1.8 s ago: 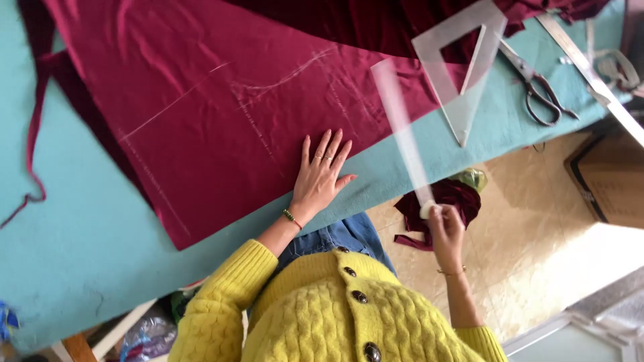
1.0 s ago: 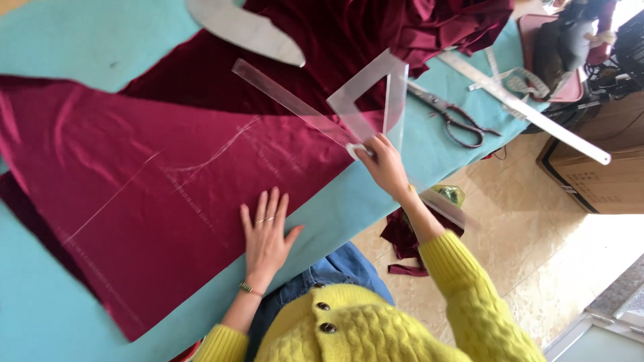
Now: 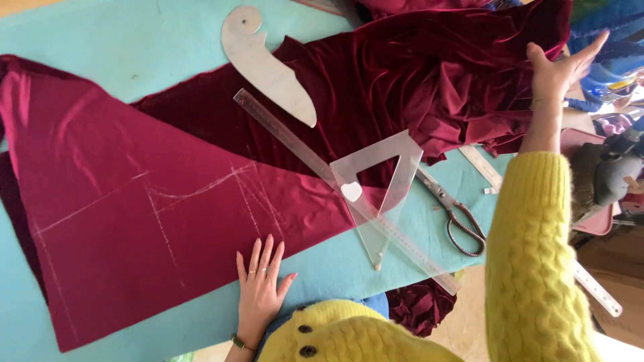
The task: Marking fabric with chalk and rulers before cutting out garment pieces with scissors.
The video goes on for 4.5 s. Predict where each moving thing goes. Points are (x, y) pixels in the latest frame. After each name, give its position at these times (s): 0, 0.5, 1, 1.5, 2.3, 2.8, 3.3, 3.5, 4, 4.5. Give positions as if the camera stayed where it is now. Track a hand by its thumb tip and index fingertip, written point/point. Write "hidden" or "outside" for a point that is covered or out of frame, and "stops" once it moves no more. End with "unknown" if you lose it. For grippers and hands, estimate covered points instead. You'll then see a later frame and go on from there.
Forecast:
large bunched burgundy velvet: (473, 85) (440, 100) (436, 107) (440, 98) (427, 99) stops
small cut burgundy fabric piece: hidden hidden hidden hidden (603, 92) (186, 286) (128, 299) (133, 295) (129, 295) (112, 285)
left hand: (296, 274)/(281, 243) (293, 273)/(281, 244) (293, 273)/(281, 243) (296, 271)/(285, 240) (278, 273)/(268, 247) (121, 307)/(167, 282) (38, 308)/outside (119, 293)/(101, 280) (76, 269)/(73, 269) (8, 248)/(24, 255)
right hand: (529, 47)/(610, 30) (386, 177)/(377, 155) (459, 118)/(442, 112) (519, 113)/(543, 123) (548, 154)/(592, 134) (254, 277)/(251, 257) (234, 270)/(241, 246) (216, 268)/(214, 244) (200, 255)/(201, 249) (194, 199)/(194, 189)

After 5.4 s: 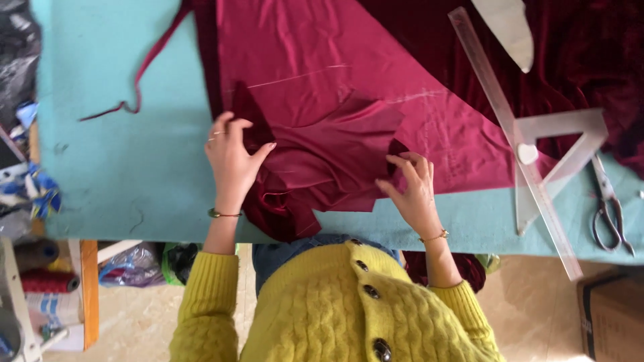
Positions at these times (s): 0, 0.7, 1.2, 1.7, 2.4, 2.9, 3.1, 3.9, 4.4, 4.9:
clear straight ruler: (516, 141) (516, 141) (516, 141) (516, 141) (516, 141) (516, 152) (520, 154) (433, 216) (434, 213) (435, 211)
white tailor's chalk: (527, 153) (527, 153) (527, 153) (527, 153) (524, 154) (515, 166) (518, 164) (445, 227) stops
small cut burgundy fabric piece: (314, 163) (323, 171) (366, 202) (310, 173) (311, 161) (308, 169) (304, 163) stops
left hand: (271, 146)/(247, 126) (375, 206)/(371, 198) (260, 215)/(265, 192) (248, 123)/(241, 125) (349, 176)/(349, 147) (360, 184)/(365, 154) (360, 184)/(364, 154) (379, 162)/(380, 125) stops
right hand: (376, 181)/(390, 157) (361, 210)/(359, 179) (477, 231)/(501, 225) (408, 119)/(409, 111) (522, 155)/(540, 154) (513, 162)/(530, 166) (519, 162)/(533, 169) (450, 226)/(450, 227) stops

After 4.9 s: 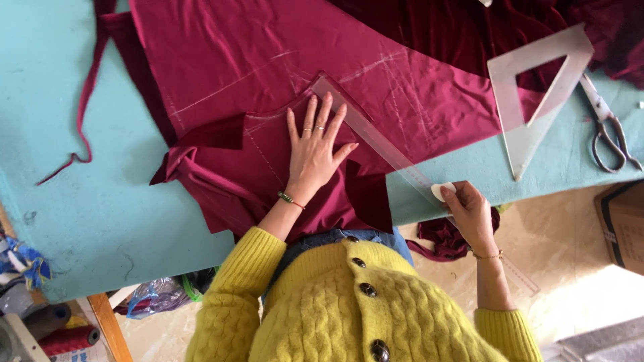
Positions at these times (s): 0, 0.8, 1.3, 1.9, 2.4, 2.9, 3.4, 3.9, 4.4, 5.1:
clear straight ruler: (423, 183) (426, 179) (421, 176) (416, 178) (411, 178) (417, 181) (418, 180) (457, 182) (461, 173) (462, 173)
white tailor's chalk: (441, 191) (447, 194) (450, 206) (455, 218) (453, 215) (454, 215) (455, 212) (485, 222) (485, 218) (490, 215)
right hand: (445, 189)/(445, 192) (446, 195)/(455, 198) (448, 206)/(457, 208) (458, 218)/(462, 220) (457, 216)/(460, 218) (455, 213)/(459, 216) (456, 213)/(457, 216) (488, 219)/(482, 222) (487, 218)/(483, 222) (491, 215)/(488, 216)

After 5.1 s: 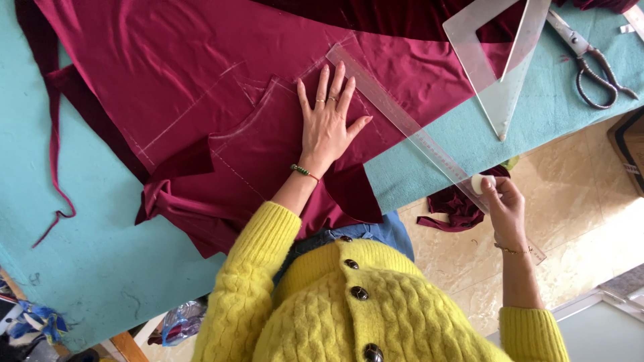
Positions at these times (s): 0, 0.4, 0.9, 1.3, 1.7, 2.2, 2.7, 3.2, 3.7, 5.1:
clear straight ruler: (433, 151) (430, 145) (425, 140) (432, 145) (431, 145) (423, 139) (423, 137) (420, 134) (403, 133) (357, 116)
white tailor's chalk: (480, 183) (473, 145) (399, 91) (396, 88) (394, 90) (435, 142) (471, 186) (468, 199) (452, 208) (401, 93)
left hand: (372, 117)/(353, 74) (369, 96)/(356, 78) (373, 95)/(356, 79) (371, 96)/(358, 83) (373, 96)/(357, 80) (376, 94)/(356, 77) (370, 89)/(353, 80) (368, 87)/(353, 79) (362, 87)/(322, 59) (351, 129)/(359, 103)
right hand: (483, 182)/(481, 184) (476, 145)/(478, 140) (401, 85)/(400, 84) (394, 87)/(396, 85) (392, 89)/(396, 87) (417, 81)/(419, 78) (481, 180)/(481, 179) (474, 194)/(474, 192) (459, 204)/(456, 200) (402, 93)/(407, 89)

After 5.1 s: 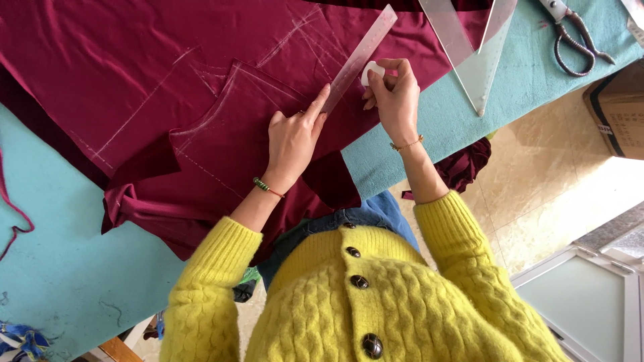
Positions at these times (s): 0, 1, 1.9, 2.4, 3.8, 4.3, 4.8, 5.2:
clear straight ruler: (327, 101) (263, 132) (348, 96) (351, 91) (396, 124) (471, 6) outside outside
white tailor's chalk: (371, 72) (394, 140) (430, 133) (408, 113) (418, 171) (465, 69) (375, 98) (369, 101)
left hand: (322, 115)/(327, 86) (271, 28)/(282, 3) (373, 134)/(343, 69) (377, 131)/(338, 65) (370, 128)/(336, 85) (369, 142)/(359, 111) (374, 136)/(363, 106) (375, 137)/(363, 105)
right hand: (373, 72)/(378, 68) (398, 143)/(395, 126) (436, 136)/(433, 134) (412, 113)/(416, 104) (426, 168)/(421, 172) (470, 67)/(476, 71) (379, 101)/(377, 86) (373, 102)/(370, 89)

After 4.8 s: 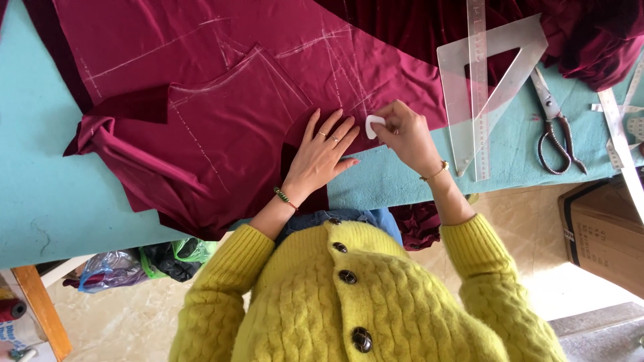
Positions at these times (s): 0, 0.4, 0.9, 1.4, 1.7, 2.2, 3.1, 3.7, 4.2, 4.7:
white tailor's chalk: (373, 126) (367, 127) (391, 83) (367, 113) (372, 96) (374, 110) (416, 169) (455, 142) (504, 133) (504, 133)
small cut burgundy fabric piece: (206, 146) (206, 146) (206, 146) (206, 146) (206, 146) (206, 146) (210, 143) (200, 148) (194, 148) outside
left hand: (360, 159)/(359, 128) (360, 159)/(359, 127) (359, 159)/(360, 126) (361, 157)/(358, 125) (359, 158)/(358, 126) (357, 145)/(355, 113) (329, 151)/(328, 124) (298, 189)/(276, 153) (192, 211)/(188, 196) outside
right hand: (375, 129)/(378, 115) (370, 128)/(371, 116) (398, 78)/(403, 74) (369, 112)/(373, 98) (379, 97)/(382, 89) (377, 108)/(381, 100) (419, 168)/(415, 156) (465, 137)/(463, 139) (542, 132)/(557, 125) (549, 145)/(577, 127)

